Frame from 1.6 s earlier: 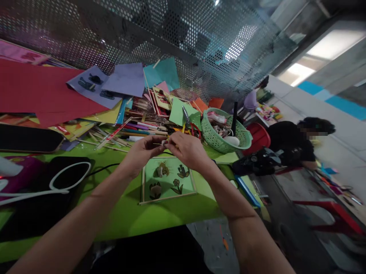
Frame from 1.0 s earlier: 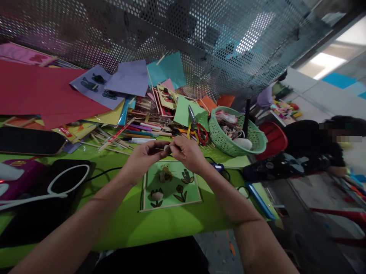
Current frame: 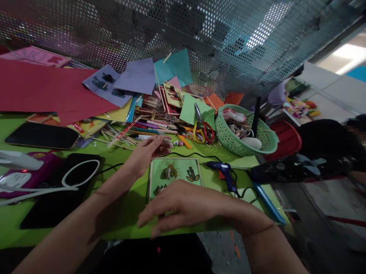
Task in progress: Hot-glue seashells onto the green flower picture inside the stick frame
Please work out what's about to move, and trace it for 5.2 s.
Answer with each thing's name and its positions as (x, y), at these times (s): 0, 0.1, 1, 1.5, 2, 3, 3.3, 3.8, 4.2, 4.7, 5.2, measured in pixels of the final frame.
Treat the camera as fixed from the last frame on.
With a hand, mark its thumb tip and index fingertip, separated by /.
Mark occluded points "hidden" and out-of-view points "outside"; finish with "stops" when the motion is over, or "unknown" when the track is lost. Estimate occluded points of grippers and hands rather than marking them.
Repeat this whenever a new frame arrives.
pale beige seashell: (166, 143) (166, 143) (168, 140) (171, 140) (172, 141) (174, 144) stops
blue hot glue gun: (224, 170) (224, 170) (224, 170) (224, 170) (243, 169) (215, 142) stops
left hand: (166, 137)/(170, 140) (166, 136)/(171, 139) (172, 141)/(172, 140) (172, 141)/(172, 137) (174, 144)/(171, 137) (176, 148)/(174, 142) stops
right hand: (154, 233)/(145, 227) (158, 197)/(152, 197) (183, 145)/(183, 144) (233, 177)/(235, 175) (230, 177)/(235, 171) (207, 157)/(202, 159) (205, 158)/(202, 160) stops

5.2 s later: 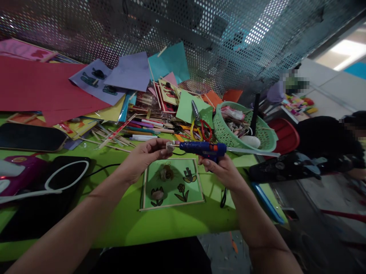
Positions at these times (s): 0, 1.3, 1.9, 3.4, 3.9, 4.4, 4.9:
blue hot glue gun: (207, 149) (206, 152) (207, 151) (206, 151) (227, 149) (225, 163) (227, 164)
right hand: (201, 160)/(200, 161) (200, 161)/(200, 163) (200, 160)/(200, 162) (200, 162)/(202, 164) (223, 156)/(223, 161) (225, 167)/(223, 169) (227, 166)/(227, 176)

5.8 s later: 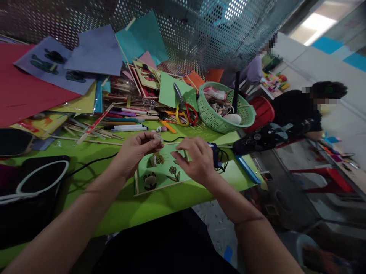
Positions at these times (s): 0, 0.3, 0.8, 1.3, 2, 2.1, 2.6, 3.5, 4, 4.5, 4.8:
pale beige seashell: (158, 139) (152, 141) (153, 145) (163, 156) (154, 157) (153, 158) (153, 158) (155, 157) (157, 158) stops
left hand: (163, 140)/(159, 139) (162, 139)/(159, 140) (162, 139)/(160, 140) (136, 144)/(139, 137) (136, 196)/(141, 185) stops
right hand: (175, 151)/(177, 149) (162, 144)/(159, 142) (163, 144)/(163, 140) (168, 155)/(171, 155) (162, 158)/(166, 159) (162, 159)/(166, 160) (162, 160)/(165, 161) (163, 161)/(166, 162) (162, 162)/(168, 158) (166, 159)/(164, 159) (165, 159)/(165, 161)

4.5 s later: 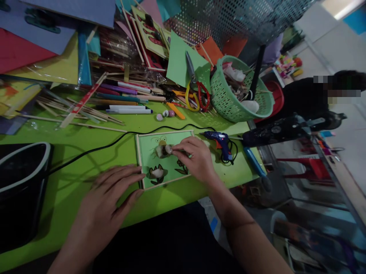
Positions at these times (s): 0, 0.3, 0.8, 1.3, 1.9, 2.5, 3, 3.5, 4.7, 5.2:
pale beige seashell: (169, 149) (169, 149) (181, 162) (181, 162) (181, 162) (181, 162) (181, 162) (181, 162) (181, 162) hidden
small white-grey seashell: (165, 113) (165, 113) (165, 113) (165, 113) (165, 113) (165, 113) (165, 113) (165, 110) (180, 124) (191, 162)
left hand: (141, 191)/(145, 178) (141, 191)/(145, 178) (140, 174)/(141, 164) (145, 140)/(139, 132) (141, 136)/(141, 133) (151, 140)/(147, 132) (142, 143)/(145, 140) (166, 117)/(167, 108) (181, 128)/(182, 122) (195, 168)/(197, 144)
right hand: (174, 150)/(172, 150) (173, 150)/(172, 152) (206, 146)/(202, 147) (203, 168)/(201, 165) (202, 171)/(201, 169) (202, 173)/(201, 172) (201, 177)/(200, 178) (201, 176)/(199, 177) (204, 173)/(201, 173) (201, 169)/(195, 159)

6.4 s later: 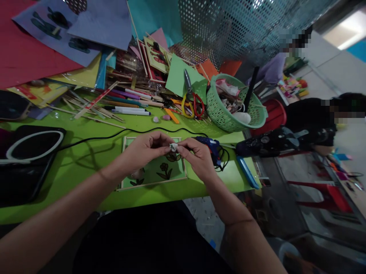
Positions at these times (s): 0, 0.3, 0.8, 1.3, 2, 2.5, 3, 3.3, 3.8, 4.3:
small white-grey seashell: (174, 147) (167, 138) (163, 134) (163, 132) (162, 133) (159, 129) (159, 130) stops
left hand: (175, 150)/(172, 144) (169, 141)/(170, 137) (163, 139)/(166, 136) (165, 136)/(166, 131) (164, 133)/(163, 130) (162, 133)/(161, 125) (163, 134)/(163, 125) (164, 135)/(165, 127) stops
right hand: (176, 147)/(174, 150) (169, 138)/(174, 145) (164, 133)/(171, 143) (165, 135)/(168, 137) (180, 140)/(183, 129) (212, 148)/(217, 148) (198, 139)/(196, 138) (164, 134)/(160, 125) (160, 135)/(162, 132) (162, 134)/(162, 133)

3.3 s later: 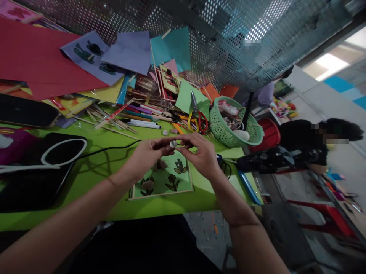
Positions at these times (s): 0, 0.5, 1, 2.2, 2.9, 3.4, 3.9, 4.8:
left hand: (180, 148)/(178, 140) (178, 149)/(176, 142) (179, 149)/(177, 142) (178, 150)/(177, 142) (176, 147)/(174, 144) stops
right hand: (178, 147)/(175, 139) (173, 147)/(175, 145) (175, 146)/(175, 145) (174, 148)/(175, 147) (172, 146)/(175, 147) (173, 144)/(176, 153) (172, 145)/(176, 154) (173, 144)/(181, 153)

